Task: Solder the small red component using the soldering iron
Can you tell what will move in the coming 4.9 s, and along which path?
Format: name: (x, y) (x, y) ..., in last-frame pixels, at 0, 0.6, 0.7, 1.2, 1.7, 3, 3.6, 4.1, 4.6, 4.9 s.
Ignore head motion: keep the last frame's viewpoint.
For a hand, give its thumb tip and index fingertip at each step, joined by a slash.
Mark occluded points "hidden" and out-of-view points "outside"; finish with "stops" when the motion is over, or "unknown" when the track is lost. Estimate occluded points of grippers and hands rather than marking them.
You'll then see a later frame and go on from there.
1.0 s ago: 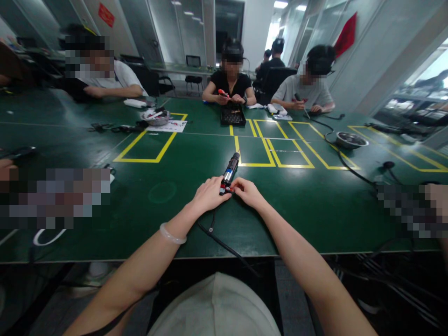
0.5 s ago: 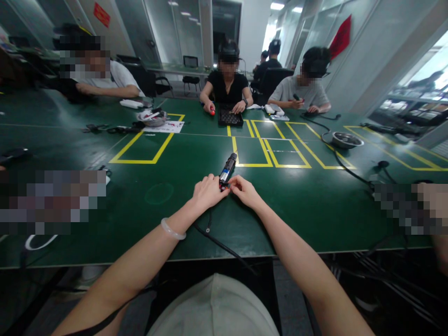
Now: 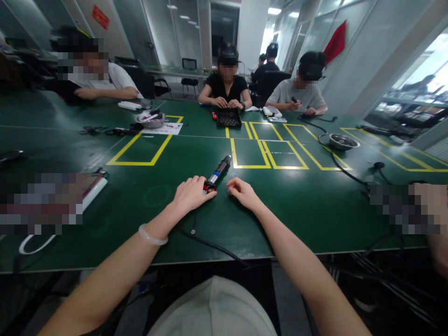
black and blue corded soldering iron: (216, 175) (150, 165) stops
small red component: (209, 190) (176, 183) (170, 182) (140, 175) (218, 176) (226, 187) stops
left hand: (216, 192)/(205, 185) (156, 178)/(141, 174) (151, 177)/(138, 170) (147, 175)/(140, 174) (218, 179)/(219, 176) (226, 189)/(227, 186) (227, 190)/(225, 186) (224, 190)/(225, 186) stops

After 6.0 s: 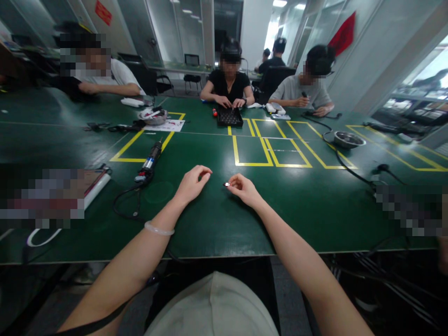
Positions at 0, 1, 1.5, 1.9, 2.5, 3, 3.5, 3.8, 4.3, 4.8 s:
black and blue corded soldering iron: (149, 161) (162, 162) (202, 165) (218, 170) stops
left hand: (209, 174)/(212, 174) (168, 178)/(156, 173) (206, 184)/(197, 177) (222, 191)/(215, 182) (223, 192)/(217, 182) (223, 192)/(217, 182) (222, 191)/(217, 182) (223, 192)/(217, 182) (226, 186)/(218, 174) (223, 186)/(222, 175)

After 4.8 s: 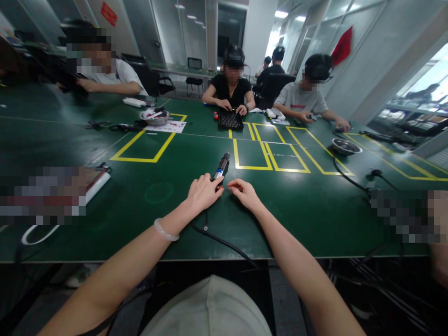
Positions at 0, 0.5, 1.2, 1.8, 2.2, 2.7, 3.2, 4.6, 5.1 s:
black and blue corded soldering iron: (221, 172) (200, 169) (152, 158) (152, 157) (152, 157) (170, 162) (210, 168) (223, 171) (223, 173)
small red component: (220, 188) (195, 186) (173, 177) (156, 170) (154, 167) (170, 174) (215, 182) (229, 184) (230, 184)
left hand: (223, 188)/(223, 177) (200, 186)/(200, 175) (160, 169)/(155, 161) (160, 170)/(148, 159) (157, 167)/(147, 165) (174, 174)/(164, 170) (218, 183)/(211, 172) (231, 188)/(230, 187) (215, 183)/(220, 175)

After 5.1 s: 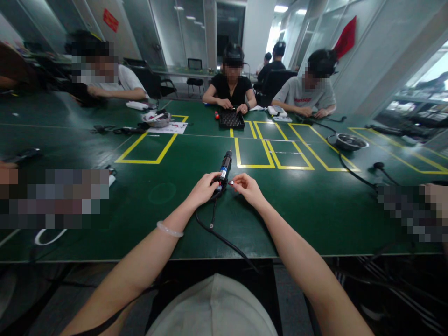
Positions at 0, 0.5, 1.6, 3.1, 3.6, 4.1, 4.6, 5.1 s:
black and blue corded soldering iron: (224, 173) (224, 173) (225, 172) (225, 172) (225, 171) (174, 164) (157, 158) (154, 161)
small red component: (232, 183) (229, 186) (228, 187) (228, 185) (226, 186) (173, 177) (157, 173) (194, 172)
left hand: (217, 183)/(222, 174) (219, 183)/(223, 175) (220, 183)/(224, 175) (226, 185)/(223, 173) (228, 186)/(220, 176) (177, 178)/(166, 168) (162, 175)/(153, 168) (196, 173)/(194, 173)

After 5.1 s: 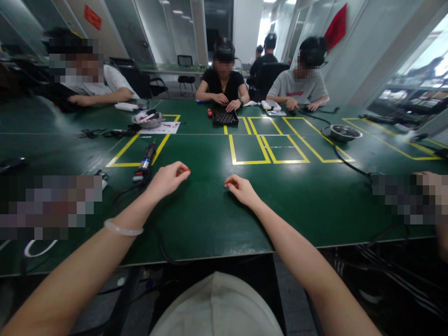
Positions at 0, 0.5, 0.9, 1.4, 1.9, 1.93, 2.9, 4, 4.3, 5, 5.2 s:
black and blue corded soldering iron: (146, 162) (146, 162) (146, 162) (146, 162) (146, 162) (146, 162) (146, 162) (164, 165) (193, 166) (216, 170) (218, 172)
small red component: (188, 173) (225, 184) (224, 186) (223, 186) (223, 187) (223, 187) (223, 184) (222, 186) (222, 186) (224, 186) (222, 188)
left hand: (190, 173)/(188, 173) (224, 190)/(225, 184) (223, 188)/(226, 178) (223, 188)/(226, 177) (224, 186)/(223, 186) (224, 187)/(223, 186) (220, 183)/(222, 179) (173, 181)/(163, 173) (202, 185)/(193, 177) (221, 192)/(216, 179) (222, 195)/(218, 181)

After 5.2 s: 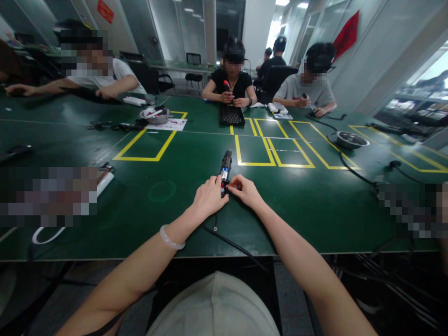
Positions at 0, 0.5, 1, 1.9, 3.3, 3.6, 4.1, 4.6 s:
black and blue corded soldering iron: (225, 172) (226, 172) (225, 171) (188, 165) (152, 161) stops
small red component: (227, 188) (227, 187) (226, 187) (186, 181) (152, 176) (150, 174) (147, 173) (180, 168)
left hand: (227, 194)/(224, 180) (230, 193)/(223, 178) (229, 188)/(225, 173) (190, 180)/(187, 167) (156, 177)/(147, 173) (155, 175)/(146, 173) (152, 172)/(145, 172) (179, 167)/(179, 166)

